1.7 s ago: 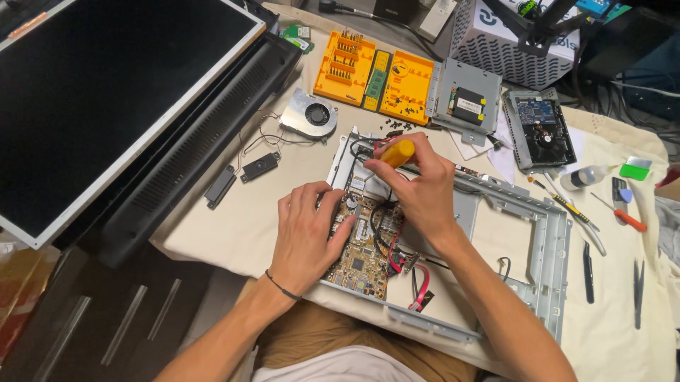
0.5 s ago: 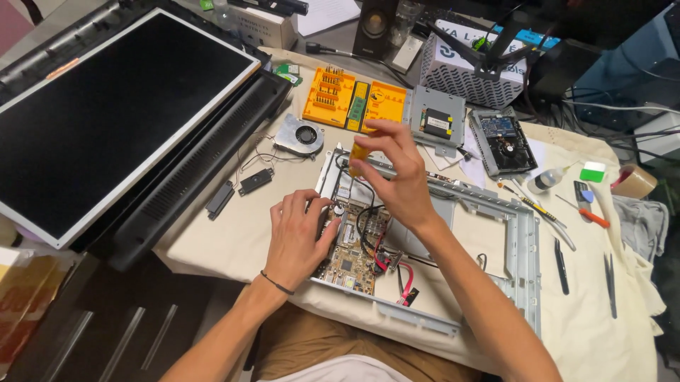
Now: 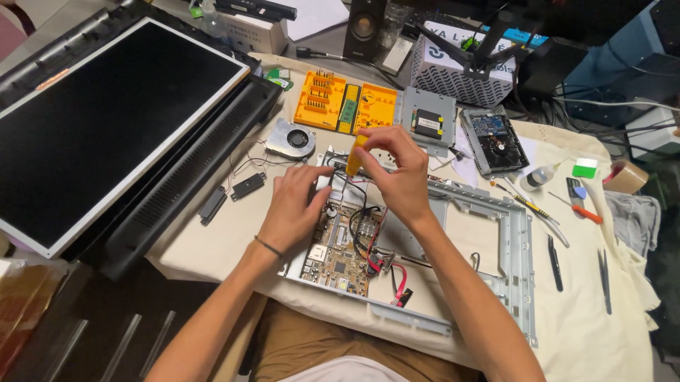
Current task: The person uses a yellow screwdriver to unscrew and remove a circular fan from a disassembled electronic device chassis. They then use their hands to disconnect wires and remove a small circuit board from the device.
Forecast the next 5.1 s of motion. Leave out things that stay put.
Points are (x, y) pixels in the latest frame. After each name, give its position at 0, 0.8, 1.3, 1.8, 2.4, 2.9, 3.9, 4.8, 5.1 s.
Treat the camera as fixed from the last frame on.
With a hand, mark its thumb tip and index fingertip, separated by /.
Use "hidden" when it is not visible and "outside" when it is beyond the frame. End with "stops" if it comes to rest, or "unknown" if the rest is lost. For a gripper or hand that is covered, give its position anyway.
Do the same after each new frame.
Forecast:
yellow-handled screwdriver: (354, 162) (347, 146) (346, 154) (366, 166) (361, 168) (374, 173) (370, 171) (416, 144) (425, 145)
left hand: (330, 191)/(334, 173) (354, 179)/(349, 174) (355, 180)/(344, 179) (357, 187)/(347, 183) (354, 188)/(342, 179) (336, 179)/(335, 171) (335, 197)/(333, 192) (339, 176)/(337, 169) (362, 149)/(363, 137)
right hand: (357, 148)/(362, 145) (339, 156)/(361, 137) (338, 160)/(351, 144) (349, 155)/(362, 137) (346, 164)/(350, 141) (359, 166)/(368, 152) (354, 166)/(362, 153) (424, 130)/(435, 130) (437, 129)/(447, 130)

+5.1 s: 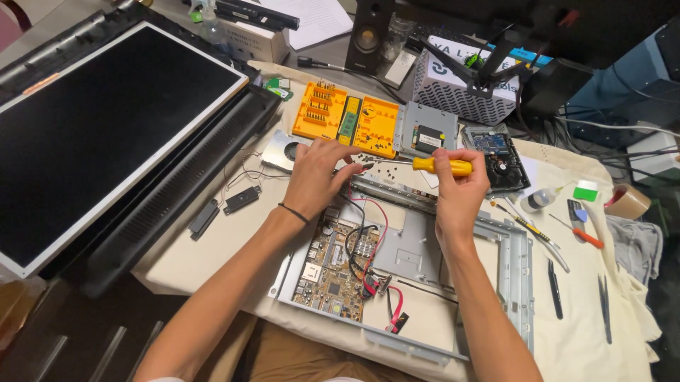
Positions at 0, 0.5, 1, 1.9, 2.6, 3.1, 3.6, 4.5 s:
yellow-handled screwdriver: (424, 164) (447, 162) (447, 163) (374, 209) (414, 205) (459, 239) (473, 243) (560, 251)
left hand: (359, 166)/(361, 154) (374, 154)/(374, 150) (350, 152)/(352, 152) (319, 210)/(322, 205) (316, 217)/(323, 213) (318, 225)/(321, 226) (323, 202)/(327, 204) (331, 237)/(341, 210)
right hand: (437, 150)/(448, 151) (462, 149)/(473, 153) (456, 158)/(475, 157) (358, 211)/(358, 200) (395, 200)/(394, 191) (447, 224)/(444, 212) (479, 218)/(467, 213) (618, 251)/(585, 248)

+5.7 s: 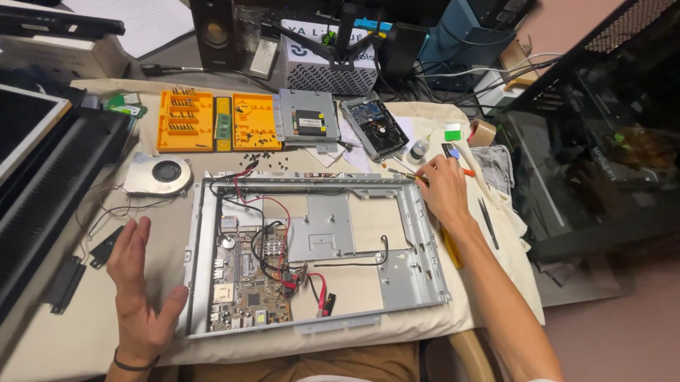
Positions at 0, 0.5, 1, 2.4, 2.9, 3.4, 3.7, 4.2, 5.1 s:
thin black and yellow precision tool: (412, 177) (377, 190) (276, 188) (254, 209) stops
left hand: (182, 286)/(139, 233) (214, 262)/(153, 219) (222, 261)/(169, 202) (203, 244)/(193, 215) (204, 244)/(194, 216) (204, 244)/(195, 216) (205, 244)/(196, 218) (206, 244)/(202, 222) (205, 243)/(204, 228)
right hand: (415, 181)/(419, 175) (375, 192)/(376, 186) (280, 193)/(278, 185) (260, 212)/(256, 210) stops

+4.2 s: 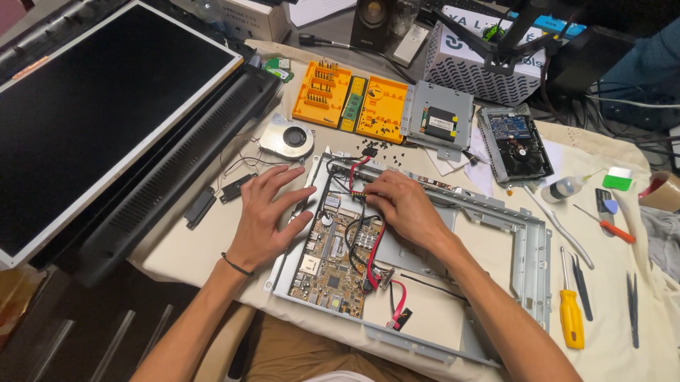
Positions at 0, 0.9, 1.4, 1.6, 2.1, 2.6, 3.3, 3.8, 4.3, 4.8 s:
thin black and yellow precision tool: (361, 194) (361, 193) (362, 192) (366, 176) (393, 182) (415, 210) stops
left hand: (314, 214)/(315, 192) (313, 213)/(316, 198) (312, 212)/(315, 198) (313, 212)/(314, 198) (313, 212)/(314, 189) (313, 213)/(305, 177) stops
right hand: (369, 196)/(362, 193) (367, 195)/(362, 193) (371, 193)/(365, 191) (377, 186)/(369, 177) (396, 189)/(393, 179) (417, 215)/(417, 205) (406, 207)/(430, 174) (373, 174)/(381, 149) (351, 172)/(349, 157) (362, 198)/(358, 186)

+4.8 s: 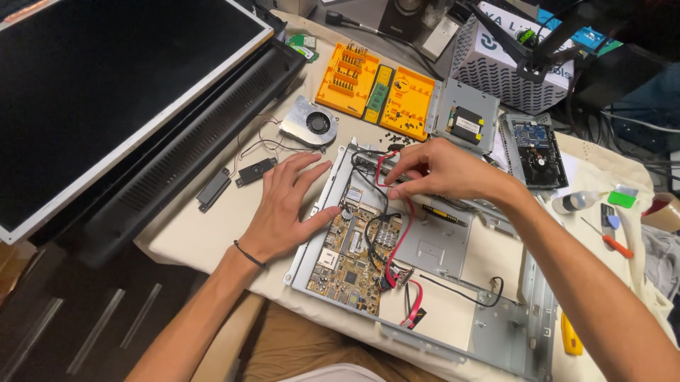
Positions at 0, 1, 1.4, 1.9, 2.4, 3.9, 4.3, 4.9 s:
small white-labelled circuit board: (354, 195) (354, 197) (354, 197) (354, 196) (354, 196) (453, 193) (486, 153) (470, 126)
left hand: (340, 212)/(331, 166) (340, 215)/(324, 160) (339, 215)/(324, 160) (338, 214)/(320, 159) (339, 216)/(317, 155) (336, 215)/(317, 160) (336, 213)/(317, 159) (337, 218)/(321, 164)
right hand: (392, 197)/(387, 183) (362, 194)/(359, 195) (358, 191)/(355, 197) (359, 194)/(357, 199) (360, 192)/(358, 198) (465, 192)/(460, 196) (497, 153)/(487, 155) (476, 120)/(474, 120)

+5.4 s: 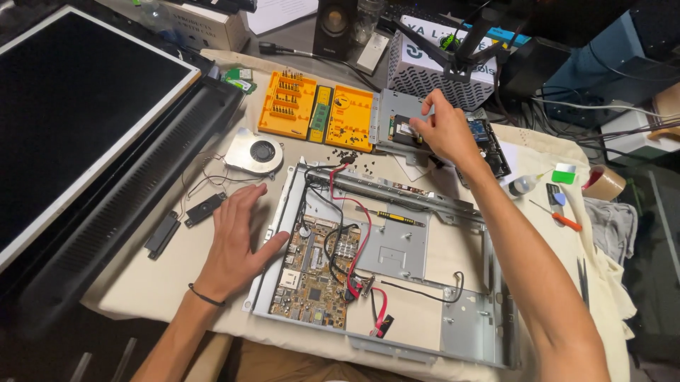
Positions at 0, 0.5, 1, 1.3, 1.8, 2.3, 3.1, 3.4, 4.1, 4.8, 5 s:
thin black and yellow precision tool: (396, 218) (396, 218) (387, 211) (432, 215) (517, 290) stops
left hand: (288, 236)/(264, 188) (293, 242)/(272, 190) (289, 253)/(284, 201) (289, 257)/(289, 203) (285, 252)/(284, 200) (290, 252)/(283, 199) (303, 272)/(300, 222) (304, 273)/(306, 230) (353, 300)/(345, 276) (330, 278)/(334, 275) (323, 265)/(326, 260)
right hand: (415, 124)/(424, 116) (409, 197)/(426, 176) (395, 217)/(391, 212) (437, 225)/(431, 216) (566, 291)/(573, 289) (518, 289)/(527, 291) (491, 278)/(491, 275) (447, 314)/(443, 296) (454, 300)/(455, 298) (453, 296)/(452, 292) (452, 295)/(450, 289)

